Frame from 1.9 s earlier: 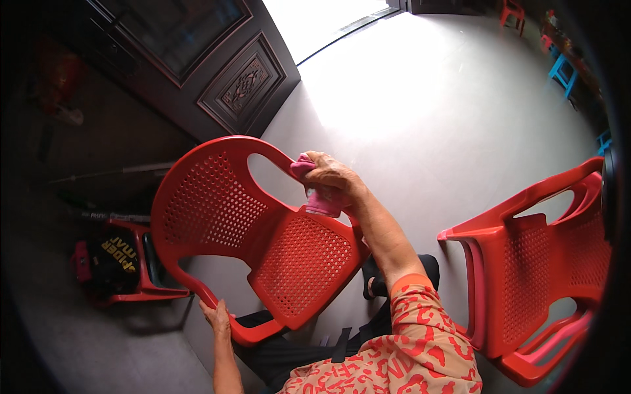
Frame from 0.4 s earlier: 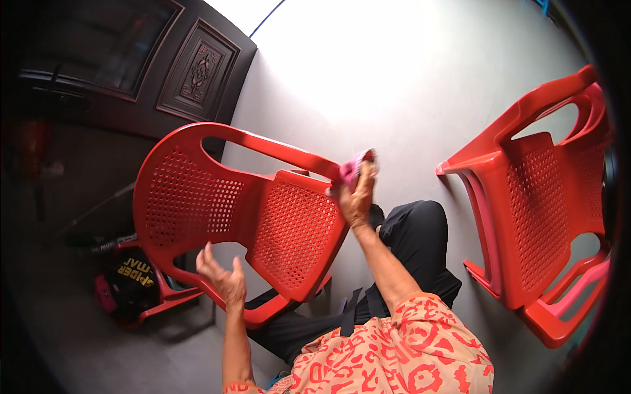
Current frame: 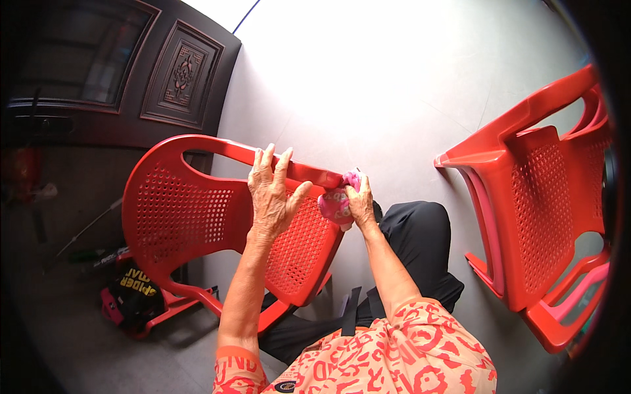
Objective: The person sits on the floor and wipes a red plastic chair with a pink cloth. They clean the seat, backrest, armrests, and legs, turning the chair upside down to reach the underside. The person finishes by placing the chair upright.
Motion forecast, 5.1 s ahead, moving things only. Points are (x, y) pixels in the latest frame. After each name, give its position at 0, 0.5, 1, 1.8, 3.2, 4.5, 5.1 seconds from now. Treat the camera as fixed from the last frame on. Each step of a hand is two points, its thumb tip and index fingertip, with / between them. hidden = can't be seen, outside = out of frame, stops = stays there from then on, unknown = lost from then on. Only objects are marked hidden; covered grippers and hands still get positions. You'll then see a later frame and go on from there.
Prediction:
red plastic armchair: (242, 222) (240, 219) (237, 219) (232, 257) (233, 259) (216, 258) (200, 259)
pink cloth: (339, 200) (357, 190) (327, 190) (327, 183) (311, 194) (299, 244) (311, 217)
left hand: (311, 186)/(287, 153) (321, 183)/(294, 152) (308, 163)/(296, 162) (189, 234)/(194, 239) (186, 244)/(195, 239) (227, 225)/(220, 232) (287, 231)/(271, 232)
right hand: (347, 185)/(356, 171) (355, 178)/(364, 170) (327, 190)/(328, 169) (325, 168)/(324, 156) (314, 183)/(304, 165) (300, 244)/(283, 233) (304, 216)/(288, 193)

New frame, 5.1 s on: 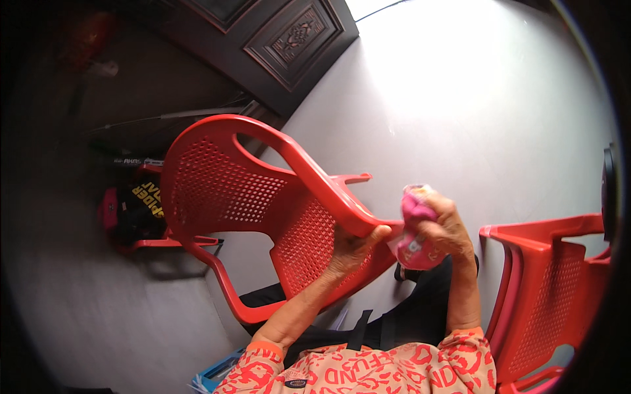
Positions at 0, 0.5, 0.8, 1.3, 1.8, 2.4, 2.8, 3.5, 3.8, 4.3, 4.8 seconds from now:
red plastic armchair: (281, 215) (281, 212) (274, 215) (276, 213) (284, 153) (302, 220) (291, 247) (303, 247) stops
pink cloth: (416, 227) (370, 183) (365, 171) (376, 180) (424, 179) (387, 289) (368, 282) (341, 235) (342, 240) (322, 269) (337, 230)
left hand: (389, 229)/(374, 223) (420, 255)/(411, 241) (414, 260)/(403, 236) (190, 193)/(180, 185) (182, 166)/(173, 176) (227, 266)/(250, 244) (235, 294)/(255, 273) (280, 300)/(285, 290) stops
right hand: (411, 223)/(406, 197) (340, 164)/(344, 143) (333, 167)/(333, 155) (343, 170)/(341, 155) (404, 160)/(403, 137) (384, 274)/(385, 261) (356, 271)/(368, 246) (342, 221)/(343, 205) (341, 233)/(341, 211) (324, 266)/(316, 253) (334, 219)/(330, 205)

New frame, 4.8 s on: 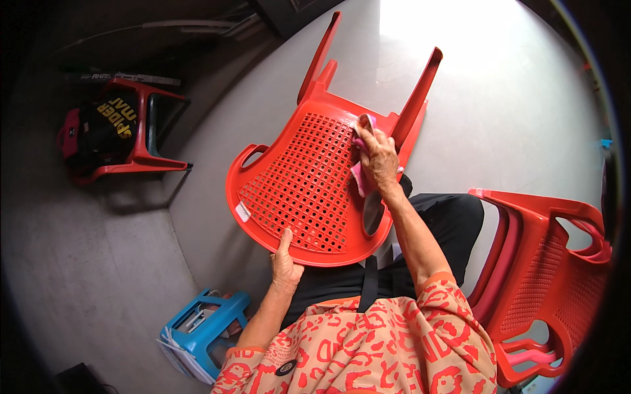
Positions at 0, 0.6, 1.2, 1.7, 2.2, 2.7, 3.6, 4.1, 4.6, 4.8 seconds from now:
pink cloth: (362, 155) (332, 216) (351, 182) (351, 211) (367, 159) (335, 223) (346, 171) (320, 213) (348, 155) (342, 177)
right hand: (359, 142)/(359, 126) (330, 214)/(328, 193) (351, 171)/(352, 154) (349, 205)/(352, 189) (367, 152)/(367, 131) (337, 229)/(326, 217) (349, 173)/(337, 158) (325, 218)/(310, 208) (350, 145)/(340, 133) (349, 177)/(332, 166)

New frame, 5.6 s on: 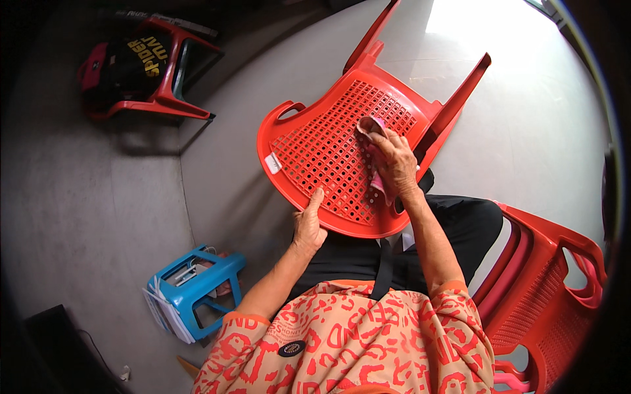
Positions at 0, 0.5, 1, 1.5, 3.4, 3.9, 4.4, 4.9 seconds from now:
pink cloth: (374, 153) (345, 210) (316, 181) (325, 200) (337, 159) (353, 126) (347, 107) (319, 144)
left hand: (321, 190)/(316, 178) (310, 187)/(312, 177) (289, 188)/(311, 173) (292, 192)/(317, 182) (294, 174)/(292, 166) (301, 189)/(296, 182) (305, 189)/(302, 184) (305, 190)/(304, 187)
right hand: (374, 152)/(371, 135) (356, 233)/(342, 222) (312, 185)/(302, 171) (325, 210)/(313, 198) (333, 155)/(327, 148) (355, 128)/(346, 120) (339, 110)/(341, 105) (314, 140)/(306, 134)

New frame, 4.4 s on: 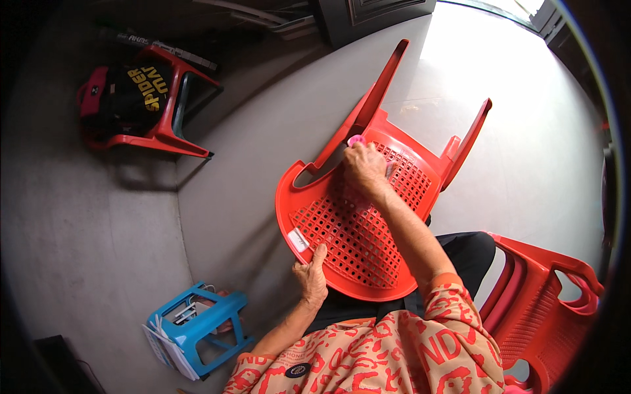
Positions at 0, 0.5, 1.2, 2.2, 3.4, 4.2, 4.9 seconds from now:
pink cloth: (360, 163) (336, 202) (332, 217) (332, 237) (357, 196) (402, 168) (397, 183)
left hand: (322, 246)/(318, 240) (323, 248)/(321, 244) (328, 245)/(328, 247) (336, 252)/(325, 240) (334, 252)/(324, 243) (328, 250)/(318, 238) (327, 247)/(318, 236)
right hand: (353, 165)/(354, 160) (330, 199)/(323, 192) (331, 215)/(319, 203) (337, 245)/(317, 238) (353, 193)/(342, 183) (403, 161)/(401, 148) (395, 172)/(398, 162)

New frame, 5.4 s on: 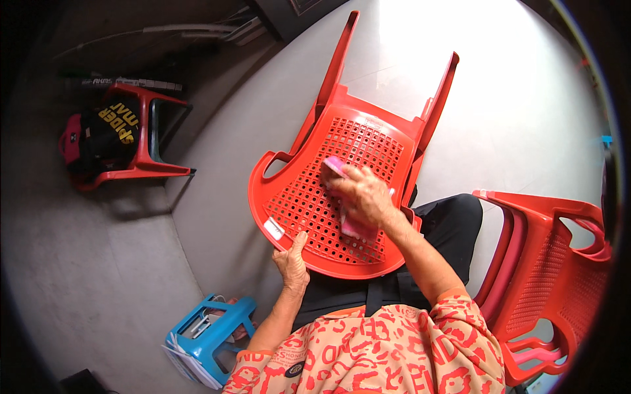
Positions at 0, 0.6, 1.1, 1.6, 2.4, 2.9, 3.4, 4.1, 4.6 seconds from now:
red plastic armchair: (345, 172) (338, 176) (341, 172) (342, 174) (337, 175) (332, 179) stops
pink cloth: (347, 197) (347, 163) (331, 201) (349, 191) (349, 198) (328, 203) (308, 221) (283, 213) (294, 224)
left hand: (302, 233)/(293, 225) (307, 237)/(295, 227) (305, 232)/(294, 224) (303, 234)/(295, 226) (307, 231)/(298, 223) (307, 230)/(305, 225) (294, 231)/(304, 235) (314, 234)/(306, 227) (306, 238)/(297, 225)
right hand: (346, 200)/(331, 185) (342, 157)/(336, 146) (331, 203)/(313, 192) (346, 185)/(343, 164) (345, 197)/(342, 186) (327, 195)/(320, 186) (313, 219)/(301, 210) (276, 205)/(265, 196) (300, 225)/(286, 216)

